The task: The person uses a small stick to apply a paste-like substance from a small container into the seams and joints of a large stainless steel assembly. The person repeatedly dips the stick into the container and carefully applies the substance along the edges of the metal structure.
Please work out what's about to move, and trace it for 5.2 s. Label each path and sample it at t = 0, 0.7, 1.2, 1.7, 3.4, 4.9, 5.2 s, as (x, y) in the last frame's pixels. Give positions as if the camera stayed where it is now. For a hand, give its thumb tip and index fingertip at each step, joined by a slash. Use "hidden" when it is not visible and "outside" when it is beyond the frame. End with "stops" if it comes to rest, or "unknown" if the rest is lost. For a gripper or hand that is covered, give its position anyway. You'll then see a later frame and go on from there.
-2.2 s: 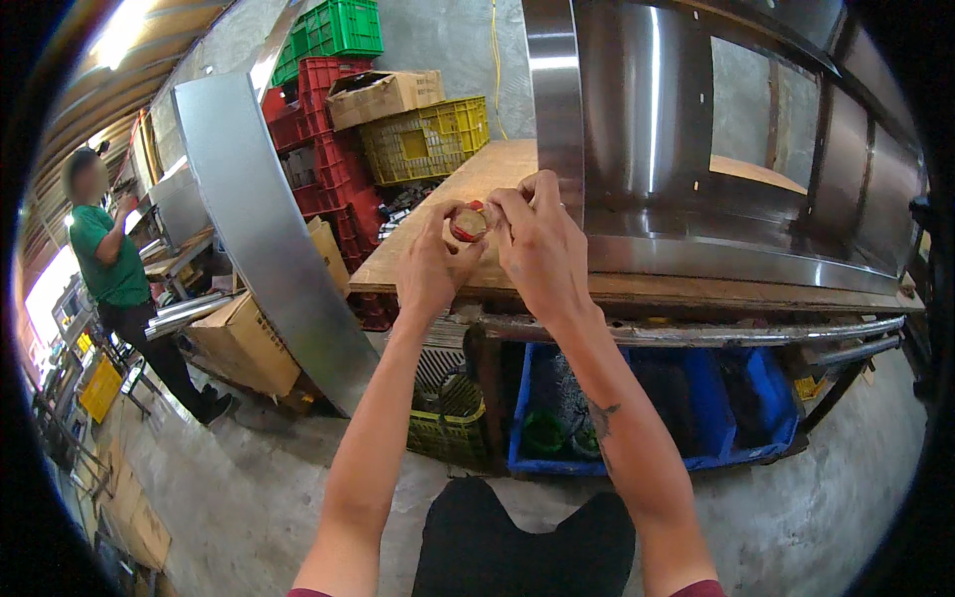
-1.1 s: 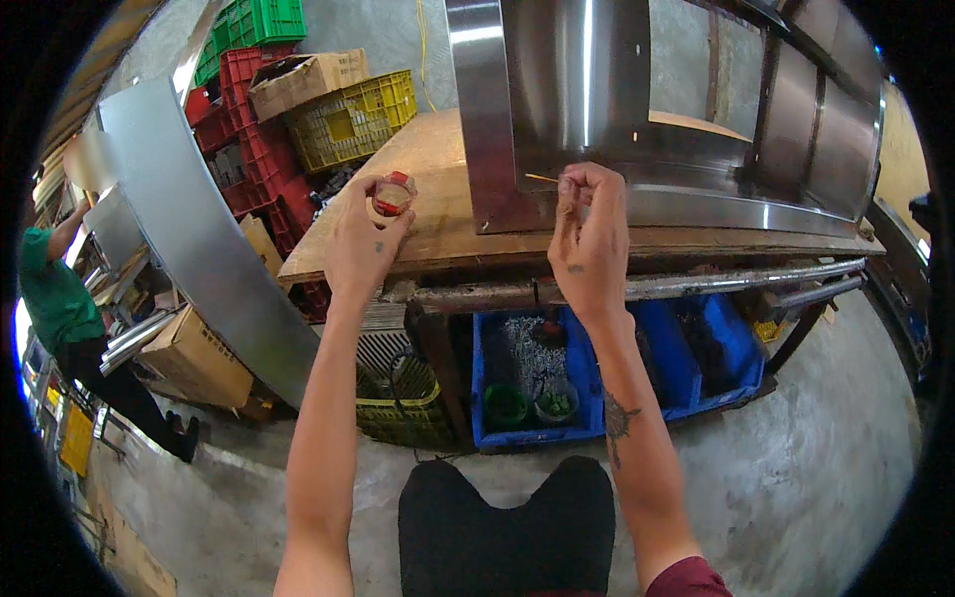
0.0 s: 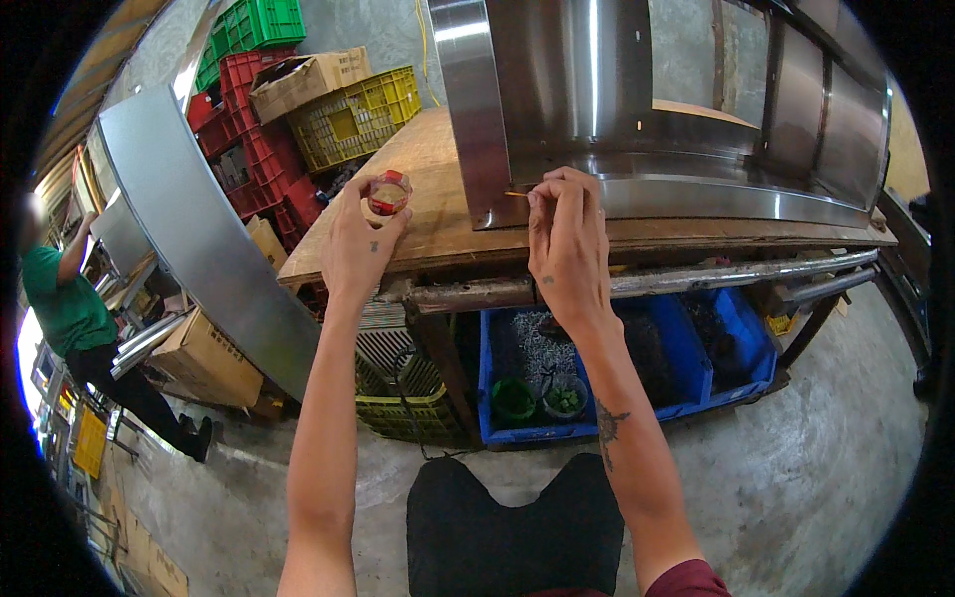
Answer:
thin yellow applicator stick: (518, 194) (535, 185) hidden hidden (503, 191) (512, 207) (512, 205)
right hand: (536, 201)/(546, 195) (552, 198)/(563, 185) (411, 199)/(412, 185) (404, 193)/(404, 179) (511, 213)/(525, 201) (521, 221)/(534, 213) (521, 221)/(535, 212)

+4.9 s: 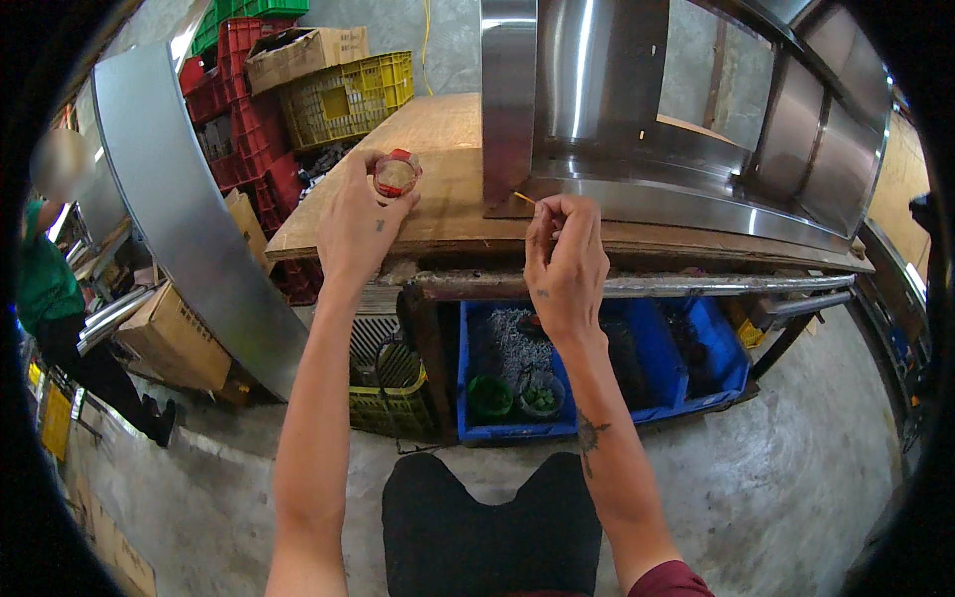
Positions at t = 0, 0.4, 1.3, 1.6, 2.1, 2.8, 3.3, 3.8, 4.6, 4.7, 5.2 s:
thin yellow applicator stick: (525, 199) (525, 197) (541, 195) (479, 170) (497, 183) (519, 201) (513, 204) (512, 205) (528, 199) (506, 189) (494, 180)
right hand: (532, 214)/(547, 207) (532, 214)/(548, 206) (545, 210)/(562, 205) (490, 194)/(504, 179) (416, 175)/(417, 172) (527, 215)/(545, 210) (519, 217)/(534, 213) (519, 215)/(533, 214) (528, 213)/(545, 207) (511, 207)/(528, 198) (411, 178)/(412, 169)

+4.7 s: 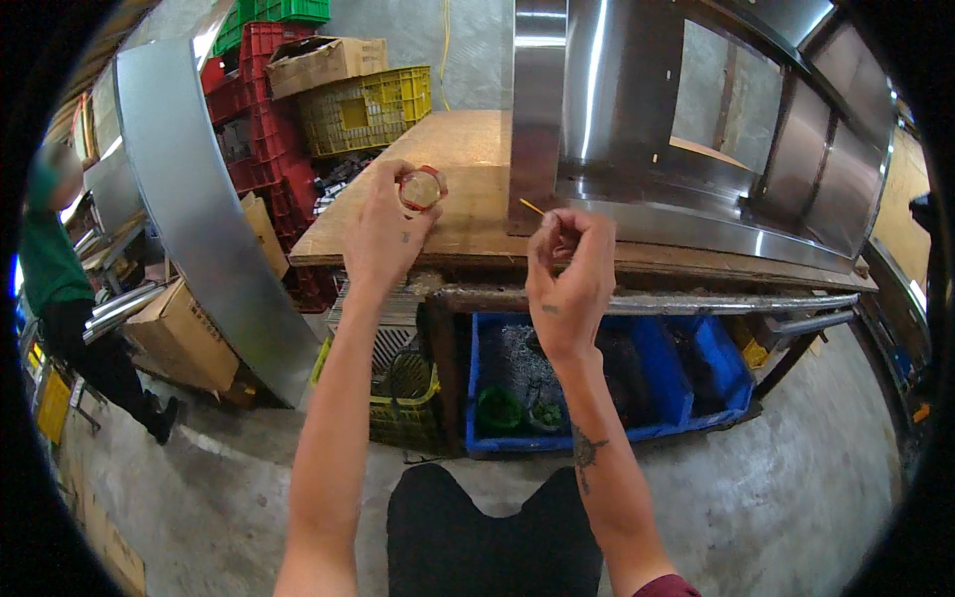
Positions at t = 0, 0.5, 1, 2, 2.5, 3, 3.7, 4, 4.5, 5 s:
thin yellow applicator stick: (533, 207) (522, 199) (510, 189) (526, 228) (527, 228) (528, 228) (453, 187) (487, 194) (543, 208) (530, 229)
right hand: (537, 225)/(554, 217) (441, 192)/(441, 183) (526, 206)/(538, 195) (538, 238)/(549, 234) (539, 240)/(550, 235) (542, 238)/(554, 234) (469, 196)/(477, 187) (440, 192)/(444, 182) (554, 218)/(566, 213) (545, 240)/(554, 235)

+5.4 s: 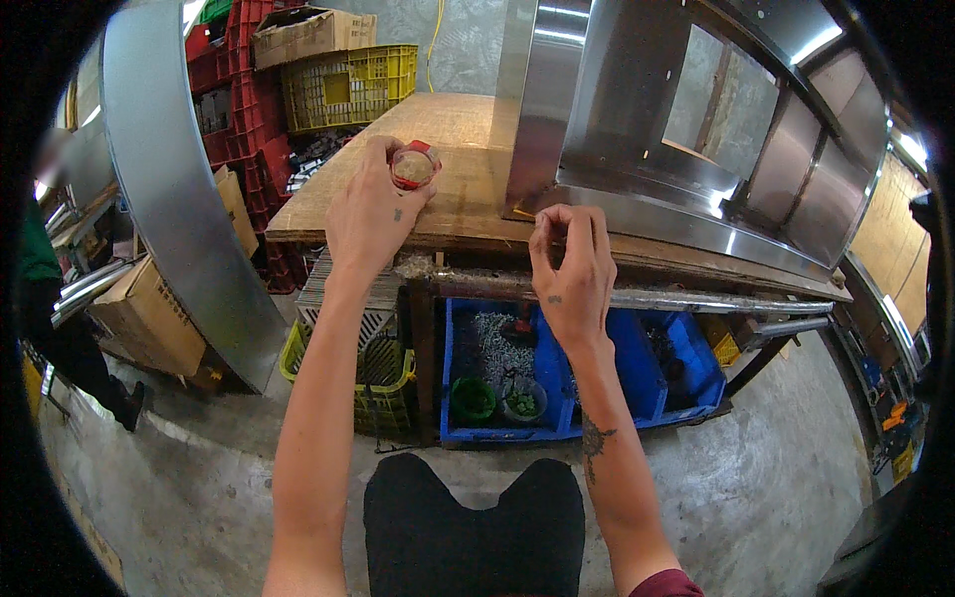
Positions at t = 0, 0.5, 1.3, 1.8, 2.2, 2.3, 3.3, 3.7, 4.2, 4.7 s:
small clear container with red label: (413, 166) (415, 167) (415, 166) (413, 168) (408, 161) (401, 173) (917, 380) hidden hidden (916, 228)
thin yellow applicator stick: (525, 213) (534, 214) (513, 219) (514, 221) (549, 197) (547, 210) hidden hidden hidden hidden
right hand: (537, 225)/(548, 222) (547, 226)/(559, 222) (529, 228)/(538, 225) (530, 230)/(541, 223) (569, 215)/(577, 216) (572, 230)/(576, 231) unknown

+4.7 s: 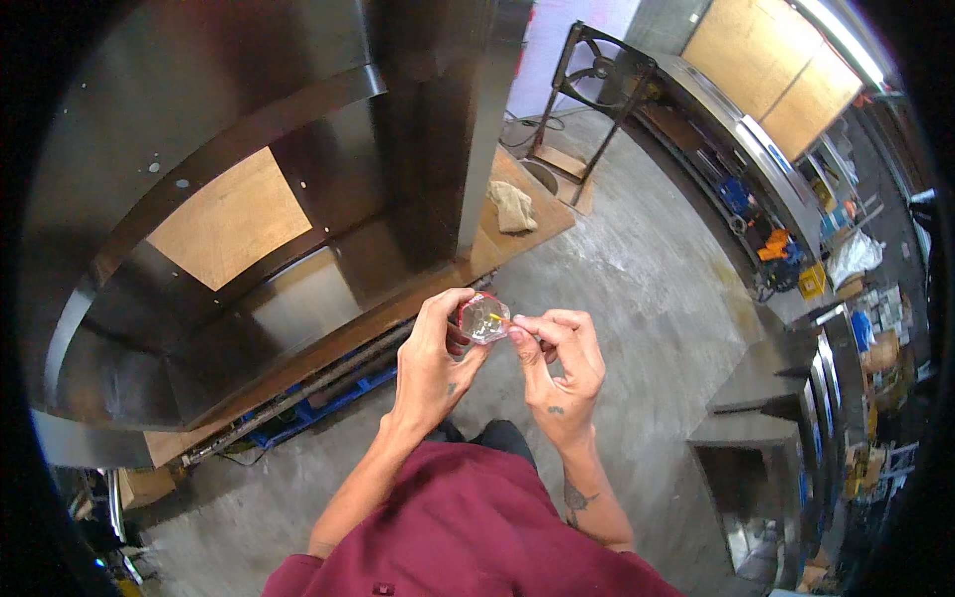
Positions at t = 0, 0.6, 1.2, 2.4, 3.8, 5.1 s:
small clear container with red label: (480, 319) (492, 233) (477, 226) (450, 238) (429, 184) (454, 196)
thin yellow applicator stick: (501, 321) (508, 209) outside outside (520, 70) (549, 48)
left hand: (488, 343)/(468, 292) (505, 255)/(478, 210) (507, 228)/(459, 208) (478, 240)/(433, 219) (463, 194)/(410, 163) (483, 194)/(430, 165)
right hand: (511, 336)/(519, 321) (516, 219)/(519, 206) outside outside (549, 79)/(552, 68) (573, 59)/(585, 55)

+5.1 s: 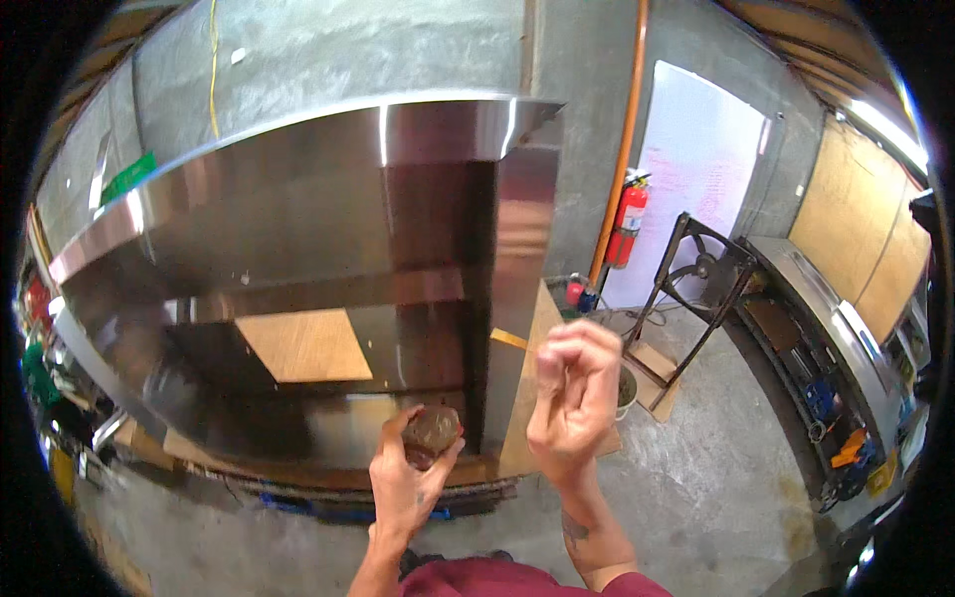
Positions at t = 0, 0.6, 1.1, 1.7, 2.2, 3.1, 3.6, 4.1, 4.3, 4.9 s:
small clear container with red label: (431, 434) (408, 443) (413, 444) (417, 443) (422, 444) (424, 443) (418, 413) (427, 422) (426, 422) (411, 422)
thin yellow applicator stick: (510, 340) (560, 129) (552, 124) (551, 123) (552, 124) (560, 128) (461, 390) (490, 336) (503, 312) (547, 229)
left hand: (459, 438)/(419, 403) (435, 456)/(396, 423) (439, 457)/(400, 424) (442, 455)/(403, 423) (447, 456)/(408, 423) (451, 456)/(413, 422) (441, 427)/(400, 390) (438, 436)/(409, 396) (435, 437)/(408, 397) (438, 436)/(396, 400)
right hand: (537, 352)/(548, 349) (561, 150)/(581, 151) (553, 146)/(572, 150) (552, 146)/(570, 149) (553, 147)/(570, 150) (564, 155)/(580, 157) (481, 397)/(488, 384) (466, 426)/(449, 405) (464, 425)/(446, 406) (560, 260)/(577, 259)

